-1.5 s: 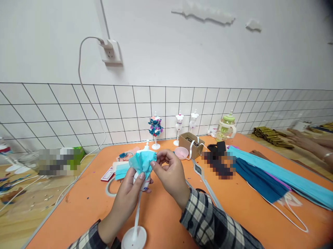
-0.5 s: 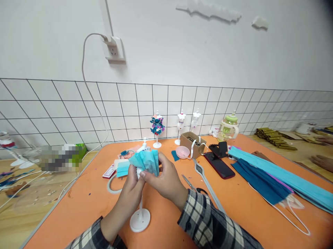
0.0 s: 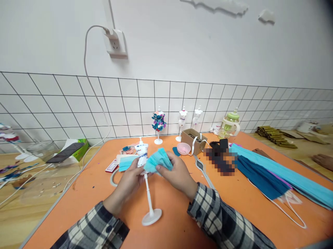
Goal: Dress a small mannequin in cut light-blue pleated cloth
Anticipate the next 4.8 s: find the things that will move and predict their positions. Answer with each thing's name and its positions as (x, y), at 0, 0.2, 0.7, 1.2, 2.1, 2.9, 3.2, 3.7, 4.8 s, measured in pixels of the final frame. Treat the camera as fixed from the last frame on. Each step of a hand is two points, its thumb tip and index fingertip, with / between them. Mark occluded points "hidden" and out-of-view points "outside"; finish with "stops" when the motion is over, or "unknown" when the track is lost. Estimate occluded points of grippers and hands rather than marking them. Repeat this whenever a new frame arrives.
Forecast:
small white mannequin with blue flecks: (145, 171) (147, 170) (154, 161) (157, 162) (157, 162) (157, 162) (157, 162) (157, 159) hidden
cut light-blue pleated cloth: (158, 161) (168, 183) (171, 181) (170, 183) (163, 193) (165, 183) (170, 211) (173, 214) (158, 220)
left hand: (149, 164)/(147, 158) (150, 162)/(150, 160) (156, 157)/(152, 156) (148, 164)/(149, 164) (152, 185)/(156, 181) (146, 178)/(146, 175) (155, 199)/(161, 191) (159, 153)/(153, 158) unknown
right hand: (157, 168)/(159, 164) (166, 187)/(167, 181) (169, 187)/(170, 181) (169, 189)/(169, 184) (166, 195)/(166, 191) (177, 175)/(176, 172) (169, 199)/(166, 173) (167, 200)/(166, 196) (158, 199)/(159, 195)

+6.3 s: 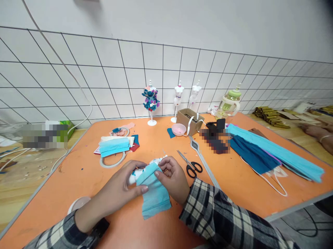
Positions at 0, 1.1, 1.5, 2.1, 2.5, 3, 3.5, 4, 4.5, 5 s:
small white mannequin with blue flecks: (133, 178) (135, 183) (138, 181) (135, 183) (136, 177) (128, 175) (128, 175) (121, 163) (151, 144) (143, 136)
cut light-blue pleated cloth: (154, 192) (156, 194) (156, 196) (155, 198) (153, 202) (154, 206) (157, 197) (163, 191) (163, 193) (160, 194)
left hand: (147, 180)/(147, 168) (149, 178)/(148, 172) (146, 178)/(146, 171) (140, 187)/(146, 171) (133, 183)/(143, 169) (153, 195)/(153, 179) (140, 178)/(139, 162) (120, 150)/(133, 150) (150, 137)/(151, 141) (146, 138)/(140, 128)
right hand: (155, 174)/(160, 167) (157, 172)/(160, 172) (158, 173)/(160, 169) (160, 177)/(159, 174) (160, 188)/(157, 183) (154, 192)/(146, 178) (154, 182)/(155, 182) (161, 176)/(159, 172) (157, 181)/(156, 179) (153, 184)/(151, 182)

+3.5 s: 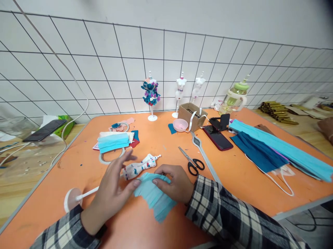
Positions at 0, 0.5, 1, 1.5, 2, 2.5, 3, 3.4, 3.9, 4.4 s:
small white mannequin with blue flecks: (127, 174) (116, 162) (150, 141) (142, 132) (147, 132) (148, 126) stops
cut light-blue pleated cloth: (156, 196) (163, 191) (162, 192) (160, 192) (158, 189) (158, 188) (159, 191) (152, 177) (145, 168) (146, 166)
left hand: (138, 176)/(138, 159) (115, 148)/(130, 147) (149, 133)/(150, 137) (145, 134)/(139, 123) (152, 144)/(153, 140) (152, 140)/(151, 139) (149, 177)/(150, 161) (142, 170)/(141, 173) (124, 184)/(131, 180) (122, 179)/(127, 181)
right hand: (153, 180)/(154, 180) (160, 175)/(158, 171) (157, 180)/(155, 177) (152, 182)/(150, 180) (154, 179)/(150, 177) (154, 179)/(151, 178) (152, 180)/(148, 178) (154, 178)/(149, 165) (166, 172)/(157, 164) (167, 171)/(162, 167)

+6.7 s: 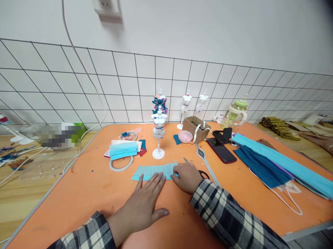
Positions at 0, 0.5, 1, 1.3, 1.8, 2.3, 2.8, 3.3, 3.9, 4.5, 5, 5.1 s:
left hand: (168, 212)/(167, 179) (169, 213)/(166, 179) (168, 211)/(164, 179) (166, 211)/(163, 180) (164, 210)/(162, 181) (164, 210)/(162, 180) (165, 210)/(162, 180) (163, 210)/(161, 179) (153, 201)/(152, 176) (140, 199)/(141, 177) (132, 189)/(136, 184) (131, 188)/(137, 186)
right hand: (172, 175)/(175, 176) (167, 188)/(163, 176) (174, 182)/(173, 173) (176, 176)/(175, 173) (181, 171)/(177, 168) (166, 191)/(162, 177) (179, 176)/(174, 170) (163, 199)/(159, 178) (166, 192)/(163, 176) unknown

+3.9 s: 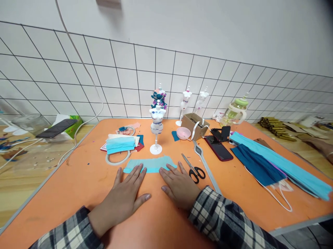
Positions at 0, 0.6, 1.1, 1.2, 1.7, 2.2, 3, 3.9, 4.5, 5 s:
small white mannequin with blue flecks: (157, 131) (157, 131) (157, 131) (157, 131) (157, 131) (157, 131) (163, 161) (165, 149) (163, 153) (160, 153)
cut light-blue pleated cloth: (150, 165) (150, 166) (149, 170) (149, 173) (148, 181) (161, 163) (183, 153) (187, 156) (187, 156) (188, 160)
left hand: (149, 195)/(148, 171) (135, 194)/(137, 172) (127, 183)/(132, 178) (127, 182)/(132, 180) (128, 183)/(136, 184) (146, 130)/(137, 114) (174, 139)/(181, 128) (176, 132)/(179, 134) (175, 130)/(173, 150) (171, 126)/(167, 148)

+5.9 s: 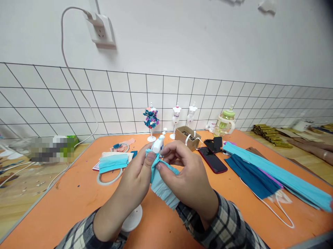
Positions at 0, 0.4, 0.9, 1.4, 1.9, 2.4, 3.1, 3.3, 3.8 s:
cut light-blue pleated cloth: (164, 183) (163, 185) (164, 186) (166, 185) (172, 182) (172, 182) (174, 180) (173, 182) (170, 181)
left hand: (155, 149)/(163, 151) (154, 150)/(163, 149) (155, 150)/(163, 147) (160, 156)/(164, 144) (163, 162)/(168, 150) (161, 158)/(168, 154) (155, 153)/(156, 168) (154, 155)/(161, 159) (159, 155)/(163, 141)
right hand: (161, 166)/(161, 156) (162, 163)/(159, 155) (160, 162)/(159, 160) (164, 159)/(164, 156) (167, 161)/(169, 159) (166, 163)/(171, 157) (168, 168)/(166, 166) (167, 170)/(165, 170) (162, 170)/(160, 171)

